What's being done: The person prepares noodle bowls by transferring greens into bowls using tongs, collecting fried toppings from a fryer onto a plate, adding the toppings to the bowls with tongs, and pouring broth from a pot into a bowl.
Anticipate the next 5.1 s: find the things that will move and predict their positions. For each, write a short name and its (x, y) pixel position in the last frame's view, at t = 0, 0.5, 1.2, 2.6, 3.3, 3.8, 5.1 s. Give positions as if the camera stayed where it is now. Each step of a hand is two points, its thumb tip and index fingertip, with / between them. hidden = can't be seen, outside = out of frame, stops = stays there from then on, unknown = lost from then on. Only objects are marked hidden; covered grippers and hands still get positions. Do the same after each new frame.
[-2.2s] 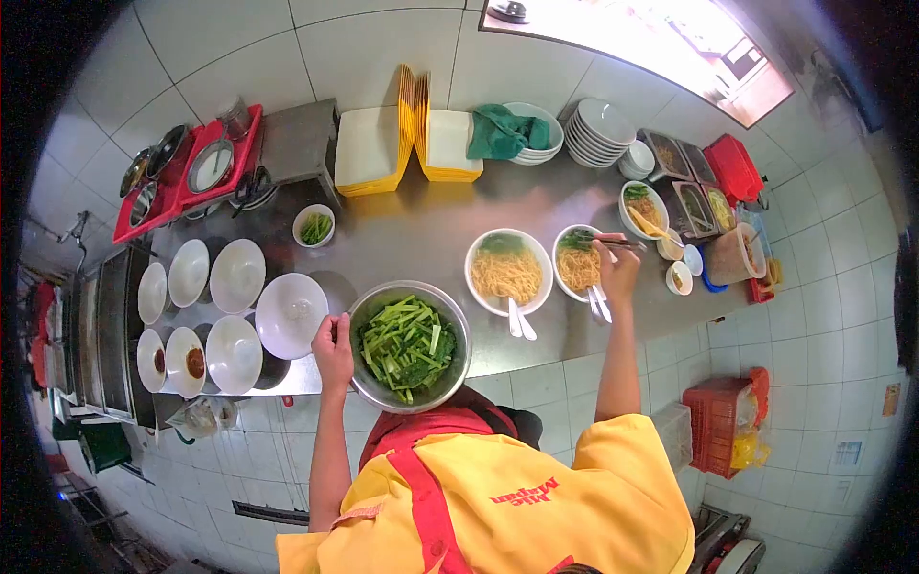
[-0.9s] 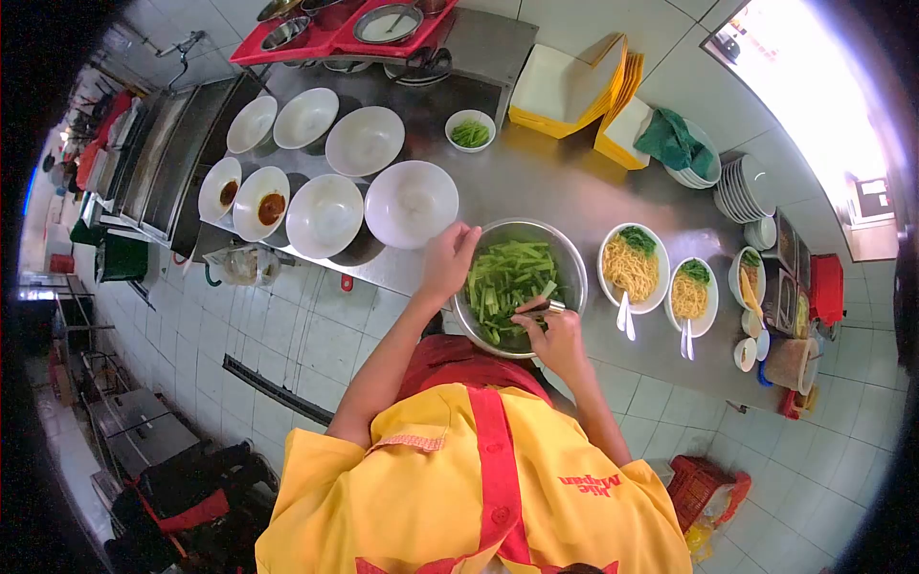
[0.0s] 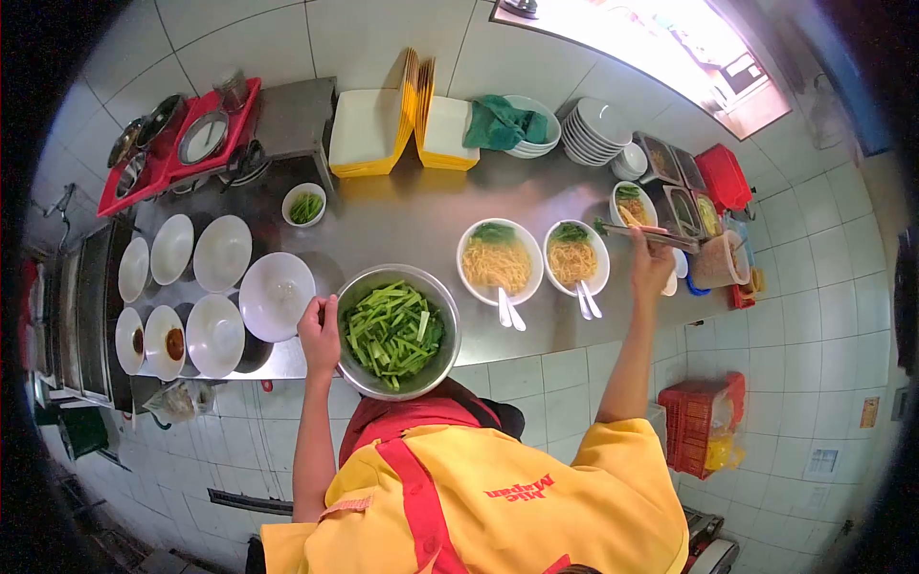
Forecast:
metal tongs: (643, 235) (624, 236) (622, 228) (432, 314) (417, 320) (445, 285) (406, 344)
right hand: (636, 231)/(639, 228) (614, 231)/(617, 231) (604, 228)/(605, 225) (420, 327)/(431, 323) (398, 333)/(397, 328) (433, 288)/(432, 285) (400, 364)/(404, 354)

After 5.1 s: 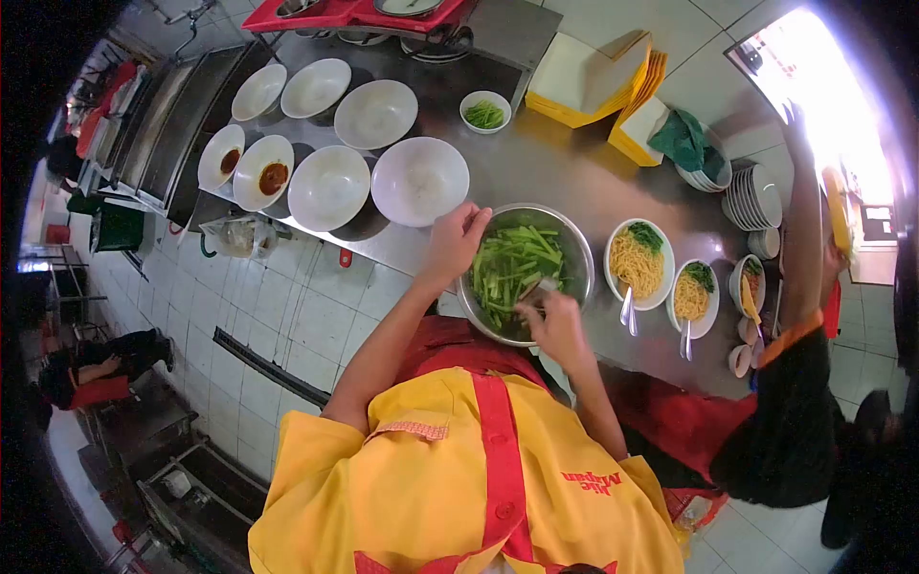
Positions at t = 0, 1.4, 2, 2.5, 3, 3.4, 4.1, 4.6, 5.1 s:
large steel bowl of greens: (526, 273) (524, 274) (534, 274) (536, 276) (545, 287) (562, 223) outside outside hidden
metal tongs: (537, 293) (622, 271) (661, 283) (675, 268) (599, 275) (521, 205) (521, 205) hidden hidden
left hand: (489, 212)/(478, 224) (488, 212)/(478, 222) (488, 212)/(478, 226) (488, 212)/(477, 228) (489, 244)/(473, 248) (474, 179)/(463, 188) outside/(473, 4) (391, 300)/(380, 269) (199, 363)/(209, 340)
right hand: (522, 309)/(530, 301) (613, 265)/(611, 265) (653, 279)/(653, 279) (664, 261)/(664, 251) (592, 278)/(605, 281) (667, 306)/(667, 316) (665, 339)/(659, 351) (365, 275)/(331, 295) (176, 409)/(165, 389)

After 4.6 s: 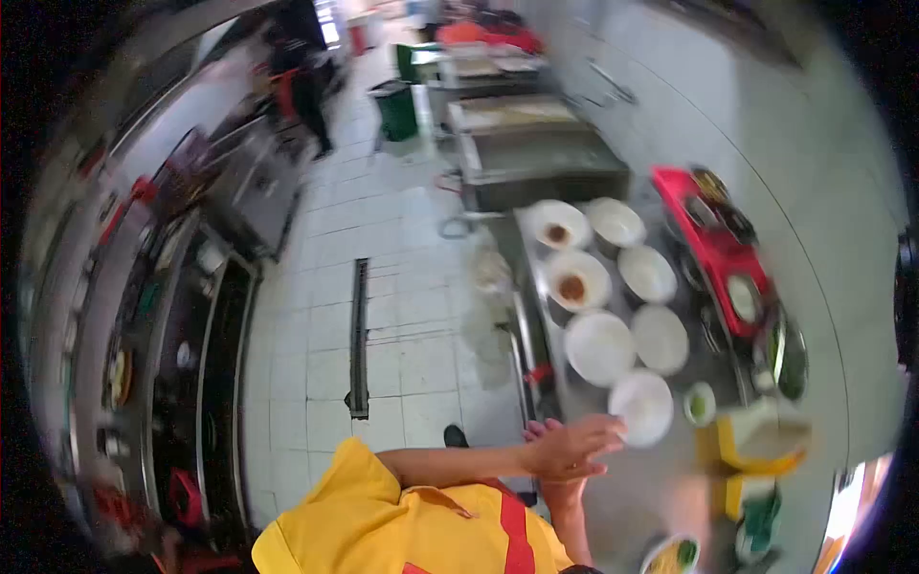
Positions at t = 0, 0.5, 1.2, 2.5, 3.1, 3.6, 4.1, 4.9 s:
left hand: (601, 467)/(617, 448) (378, 286)/(403, 288) (318, 342)/(320, 351) (284, 152)/(287, 156) (289, 183)/(291, 191) (278, 193)/(282, 201) (250, 224)/(251, 229) (237, 252)/(238, 256)
right hand: (597, 437)/(558, 417) (346, 289)/(353, 266) (318, 198)/(321, 194) (335, 132)/(338, 135) (330, 147)/(332, 151) (253, 140)/(257, 145) (191, 144)/(191, 152) (206, 162)/(209, 160)

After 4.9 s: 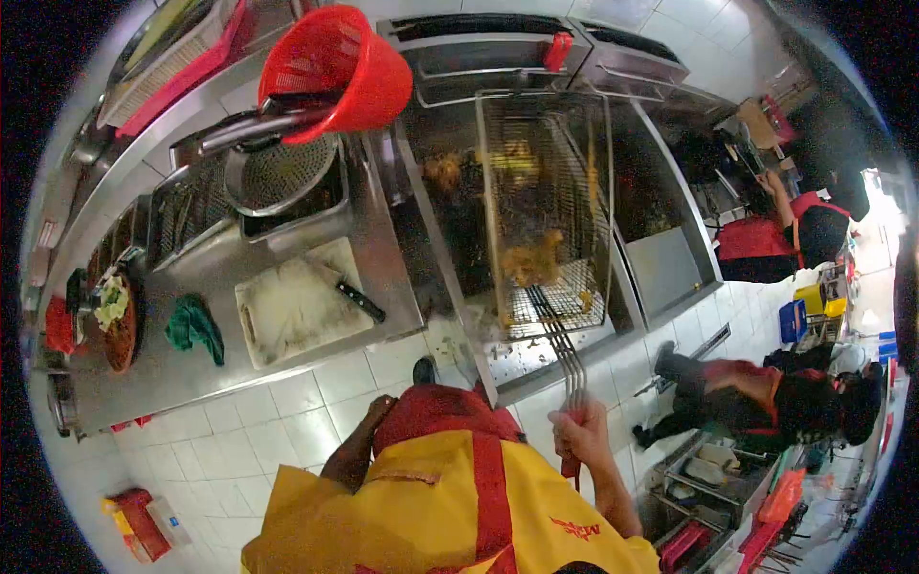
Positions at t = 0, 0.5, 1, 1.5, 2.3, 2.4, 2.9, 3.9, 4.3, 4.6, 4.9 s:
wire fryer basket with red handle: (543, 222) (573, 279) (573, 267) (567, 268) (514, 246) (521, 253) (531, 259) hidden hidden (563, 281) (563, 281)
left hand: (400, 405)/(398, 399) (328, 334)/(335, 339) (289, 293)/(292, 297) (412, 404)/(408, 404) (427, 390)/(428, 394) (434, 410)/(430, 412) (449, 448)/(452, 447) (453, 568)/(459, 564) outside outside outside
right hand: (553, 414)/(567, 414) (555, 429)/(570, 432) (552, 419)/(565, 416) (539, 394)/(545, 404) (552, 386)/(560, 395) (554, 388)/(563, 398) (565, 393)/(569, 402) (421, 477)/(426, 470) (321, 525)/(326, 520) outside (317, 552)/(322, 550)

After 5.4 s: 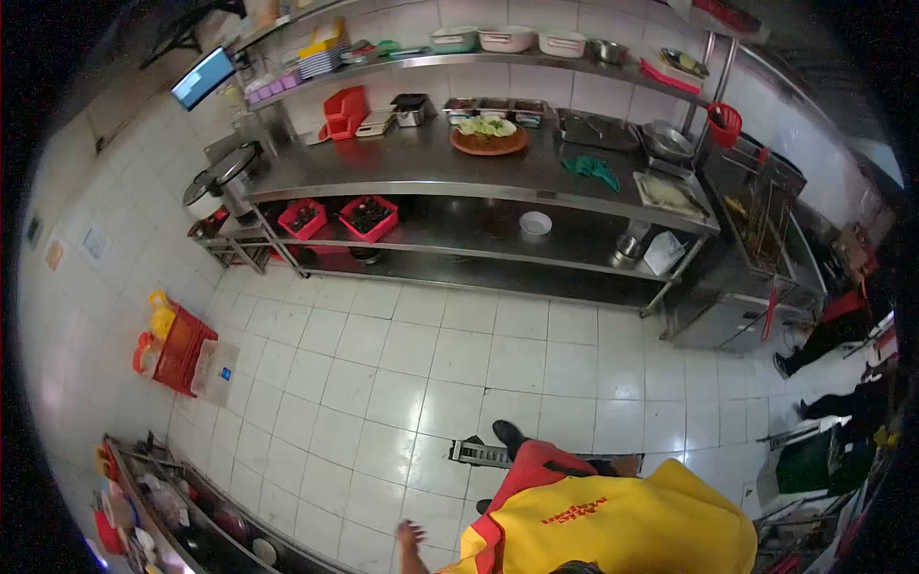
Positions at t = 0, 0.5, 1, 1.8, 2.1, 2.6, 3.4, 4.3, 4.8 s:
left hand: (405, 518)/(411, 518) (435, 452)/(440, 455) (426, 380)/(421, 387) (346, 351)/(350, 359) (423, 354)/(439, 358) (400, 318)/(407, 332) (337, 318)/(338, 319) (485, 216)/(486, 216) (494, 49)/(508, 51)
right hand: (617, 465)/(621, 470) (520, 349)/(521, 346) (545, 358)/(550, 358) (412, 261)/(418, 263) (371, 257)/(374, 259) (383, 257)/(387, 257) (495, 367)/(500, 370) (596, 376)/(594, 386) (726, 217)/(723, 222)

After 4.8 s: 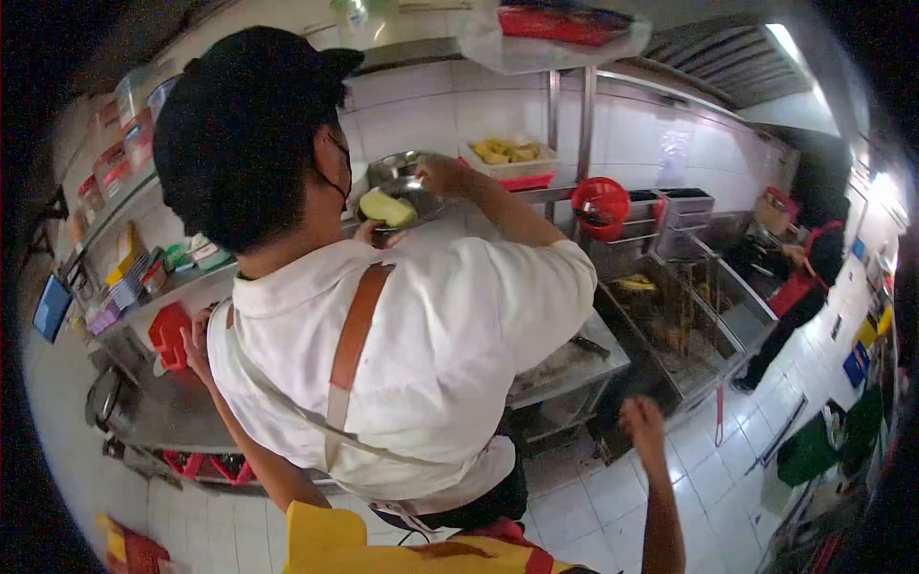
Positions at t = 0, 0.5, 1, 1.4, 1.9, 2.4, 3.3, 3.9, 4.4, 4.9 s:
wire fryer basket with red handle: (689, 316) (689, 316) (689, 316) (689, 316) (689, 316) (679, 315) (686, 283) (678, 289) (686, 244) (663, 269)
round steel plate: (398, 204) (398, 204) (398, 204) (472, 234) (634, 378) (642, 417) (712, 346) (715, 338) (665, 378) (626, 471)
left hand: (186, 327)/(207, 315) (202, 479)/(201, 462) outside (514, 568)/(526, 568) (580, 401)/(584, 405) (605, 429)/(601, 433) (676, 352)/(668, 358) (682, 345)/(669, 352) (636, 406)/(626, 407) (618, 508)/(600, 505)
right hand: (632, 405)/(627, 409) (518, 187)/(518, 184) (429, 198)/(416, 212) (472, 250)/(460, 253) (650, 387)/(646, 393) (702, 392)/(706, 394) (737, 362)/(734, 359) (735, 366)/(733, 361) (734, 302)/(736, 306) (708, 268)/(709, 273)

